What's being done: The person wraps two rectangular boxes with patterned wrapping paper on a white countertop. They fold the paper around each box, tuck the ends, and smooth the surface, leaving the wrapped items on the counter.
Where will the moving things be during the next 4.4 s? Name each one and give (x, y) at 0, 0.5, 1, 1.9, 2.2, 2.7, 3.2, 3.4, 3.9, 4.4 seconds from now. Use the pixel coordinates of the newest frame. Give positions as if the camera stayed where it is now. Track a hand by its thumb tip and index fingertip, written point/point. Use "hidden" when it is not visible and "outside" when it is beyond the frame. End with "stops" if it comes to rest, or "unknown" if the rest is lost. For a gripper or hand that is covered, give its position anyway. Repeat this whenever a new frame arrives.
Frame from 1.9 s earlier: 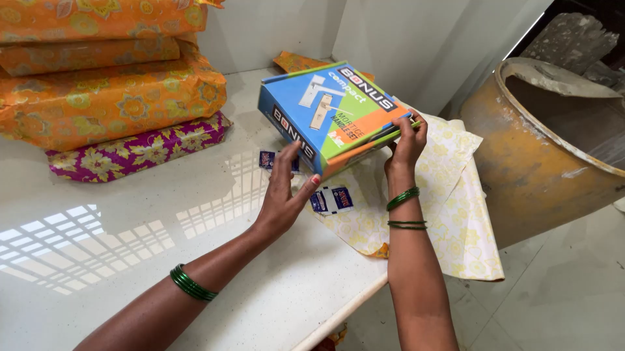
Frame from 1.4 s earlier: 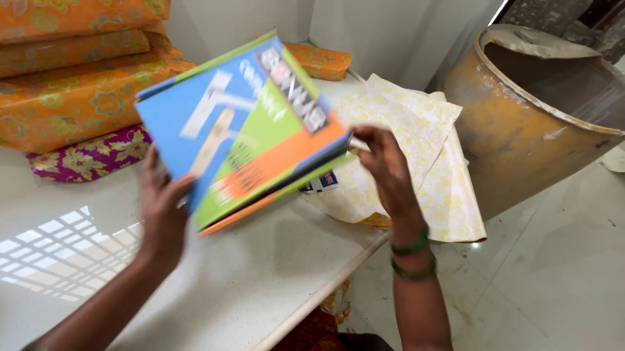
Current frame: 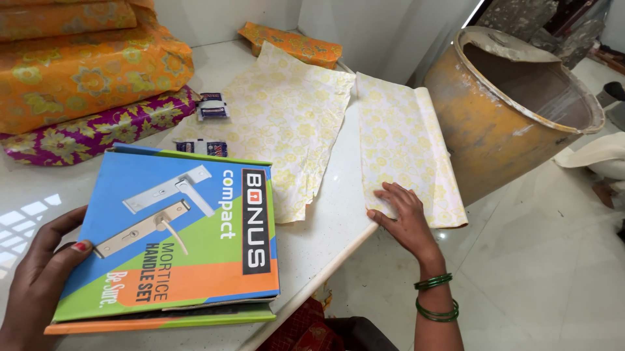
blue and green Bonus handle set box: (176, 237) (175, 229) (244, 177) (280, 168) (285, 160) (337, 110) (282, 44) (275, 48) (278, 55) (278, 55)
orange floral wrapping sheet with pale underside: (278, 127) (278, 127) (278, 127) (278, 127) (278, 127) (242, 184) (248, 185) (245, 181) (237, 181) (238, 199)
smaller flattened blue and white packet: (212, 106) (212, 106) (212, 106) (212, 106) (212, 106) (212, 106) (212, 106) (212, 106) (212, 106) (151, 152)
left hand: (83, 245)/(85, 214) (68, 265)/(52, 219) (103, 280)/(103, 235) outside (168, 290)/(172, 255) (240, 277)/(254, 260) (225, 290)/(237, 277) (227, 288)/(236, 272) (230, 287)/(235, 275) (238, 286)/(240, 276)
right hand: (368, 213)/(376, 194) (298, 245)/(302, 192) (323, 193)/(309, 184) (320, 213)/(332, 194) (306, 228)/(317, 191) (367, 176)/(388, 148) (296, 90)/(305, 63) (288, 95)/(291, 67) (248, 105)/(252, 100) (232, 132)/(233, 126)

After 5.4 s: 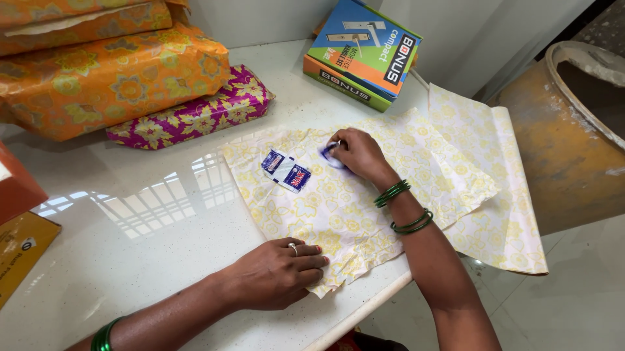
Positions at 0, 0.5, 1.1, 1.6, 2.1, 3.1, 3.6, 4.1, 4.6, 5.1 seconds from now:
blue and green Bonus handle set box: (363, 54) (363, 54) (363, 54) (363, 54) (363, 54) (377, 42) (381, 31) (454, 159) (439, 207) (439, 208)
orange floral wrapping sheet with pale underside: (347, 200) (360, 181) (355, 202) (436, 221) (438, 228) (406, 226) (400, 221) (471, 266) (394, 215) (404, 219)
larger flattened blue and white packet: (285, 171) (285, 170) (462, 154) (466, 159) stops
smaller flattened blue and white packet: (333, 154) (290, 174) (464, 138) stops
left hand: (308, 289)/(310, 278) (310, 291)/(319, 275) (288, 298)/(303, 287) (294, 244)/(306, 232) (387, 306)/(411, 251) (379, 66)/(348, 82) (377, 44)/(353, 49) (398, 211)/(424, 184) (392, 254)/(431, 242) (404, 274)/(438, 247)
right hand: (332, 152)/(333, 143) (287, 185)/(282, 157) (467, 164)/(496, 145) (535, 289)/(574, 287) (522, 330)/(538, 316) (494, 307)/(502, 290) (496, 304)/(502, 287) (494, 315)/(501, 297) (498, 320)/(505, 303) (527, 319)/(536, 307)

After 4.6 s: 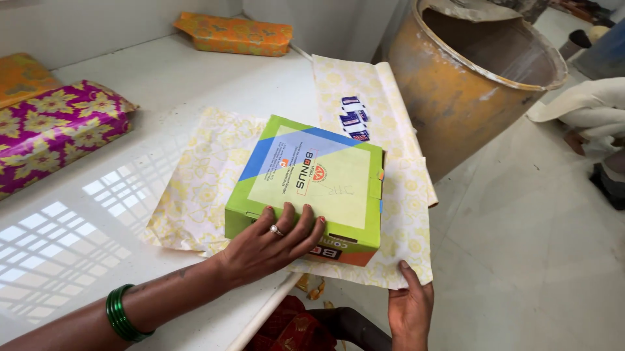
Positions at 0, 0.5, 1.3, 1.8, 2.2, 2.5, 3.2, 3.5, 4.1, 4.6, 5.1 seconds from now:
blue and green Bonus handle set box: (308, 185) (306, 187) (274, 186) (277, 180) (268, 177) (267, 174) (268, 171) (264, 175) (259, 182) (243, 195) (243, 196)
orange floral wrapping sheet with pale underside: (293, 200) (296, 203) (334, 208) (340, 221) (337, 217) (340, 214) (343, 216) (336, 196) (331, 182) (322, 187) (321, 194)
left hand: (291, 241)/(320, 219) (307, 256)/(325, 222) (329, 277)/(339, 232) (323, 279)/(335, 240) (323, 277)/(333, 238) (322, 275)/(334, 239) (322, 274)/(335, 240) (317, 264)/(328, 242) (325, 272)/(317, 253) (178, 174)/(155, 176) (206, 172)/(202, 168)
right hand: (405, 266)/(411, 249) (421, 259)/(427, 246) (344, 276)/(337, 254) (369, 144)/(360, 144) (389, 150)/(377, 133) (373, 146)/(365, 132) (380, 143)/(377, 124) (340, 137)/(340, 126) (318, 212)/(317, 182) (307, 218)/(308, 179) (309, 220)/(309, 182)

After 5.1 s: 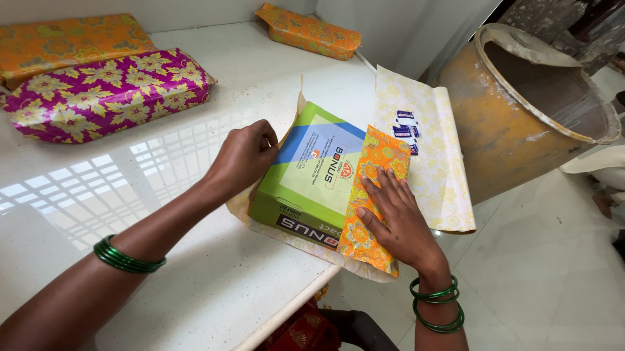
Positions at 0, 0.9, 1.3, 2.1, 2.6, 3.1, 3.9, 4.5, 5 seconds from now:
blue and green Bonus handle set box: (314, 175) (320, 180) (321, 183) (315, 181) (321, 183) (325, 181) (348, 186) (431, 146) hidden
orange floral wrapping sheet with pale underside: (376, 190) (376, 194) (378, 196) (378, 194) (379, 198) (386, 194) (408, 199) (378, 199) (304, 138)
left hand: (275, 150)/(271, 146) (269, 177)/(285, 160) (283, 185)/(286, 166) (261, 212)/(272, 170) (268, 220)/(276, 195) (278, 224)/(282, 193) (277, 208)/(289, 160) (337, 180)/(338, 84) (264, 85)/(253, 74)
right hand: (361, 211)/(365, 178) (358, 215)/(350, 184) (358, 217)/(351, 186) (358, 216)/(350, 186) (359, 220)/(351, 192) (355, 273)/(366, 233) (377, 265)/(391, 235) (486, 214)/(496, 131) (396, 85)/(373, 71)

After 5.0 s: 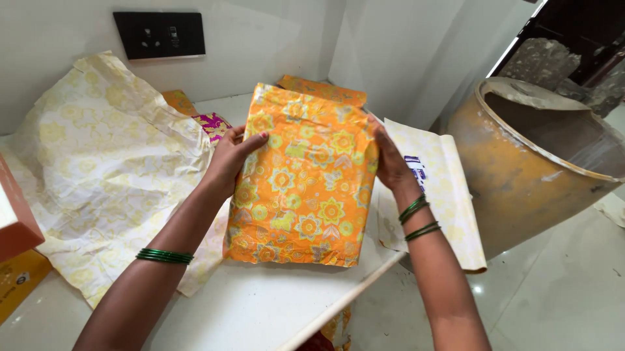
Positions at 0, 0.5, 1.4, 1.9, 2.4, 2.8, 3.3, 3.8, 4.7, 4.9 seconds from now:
orange floral wrapping sheet with pale underside: (303, 177) (294, 188) (294, 193) (292, 200) (290, 199) (291, 192) (293, 189) (306, 141) (308, 134) (308, 134)
crumpled, torn pale floral wrapping sheet: (107, 175) (107, 175) (107, 175) (107, 175) (107, 175) (107, 175) (134, 191) (131, 189) (160, 256) (159, 260)
left hand: (264, 135)/(258, 128) (250, 147)/(253, 156) (251, 151)/(251, 165) (269, 134)/(275, 125) (262, 136)/(268, 137) (257, 130)/(255, 125) (231, 281)/(217, 231) (188, 286)/(190, 261) outside outside
right hand: (379, 126)/(362, 116) (348, 141)/(350, 139) (326, 144)/(321, 143) (325, 146)/(323, 146) (333, 143)/(326, 144) (339, 141)/(332, 144) (328, 178)/(331, 158) (329, 182)/(315, 160) (232, 291)/(210, 278) (227, 301)/(203, 282)

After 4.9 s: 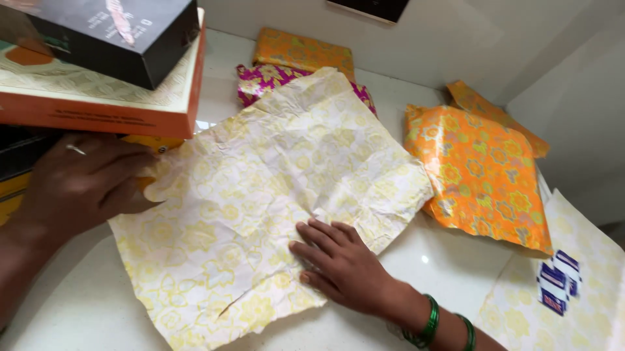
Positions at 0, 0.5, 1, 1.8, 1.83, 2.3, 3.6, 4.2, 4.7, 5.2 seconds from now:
crumpled, torn pale floral wrapping sheet: (273, 205) (297, 210) (293, 218) (292, 218) (290, 221) (326, 232) (338, 220) (336, 221) (332, 223) (328, 224)
black and teal Cashify box: (107, 34) (107, 34) (107, 34) (264, 85) (268, 102) (266, 227) (249, 235) (256, 229) (253, 229) (248, 234)
left hand: (136, 188)/(144, 159) (71, 150)/(86, 142) (199, 251)/(205, 233) (201, 259)/(207, 241) (201, 259)/(207, 242) (200, 249)/(203, 246) (187, 201)/(185, 158) (190, 216)/(188, 162) (188, 216)/(186, 162) (186, 197)/(180, 152)
right hand: (302, 279)/(293, 247) (281, 298)/(277, 259) (200, 141)/(187, 86) (279, 169)/(313, 100) (285, 182)/(320, 114) (261, 292)/(303, 243) (249, 322)/(289, 266) (275, 318)/(301, 255) (274, 315)/(303, 254) outside/(271, 304)

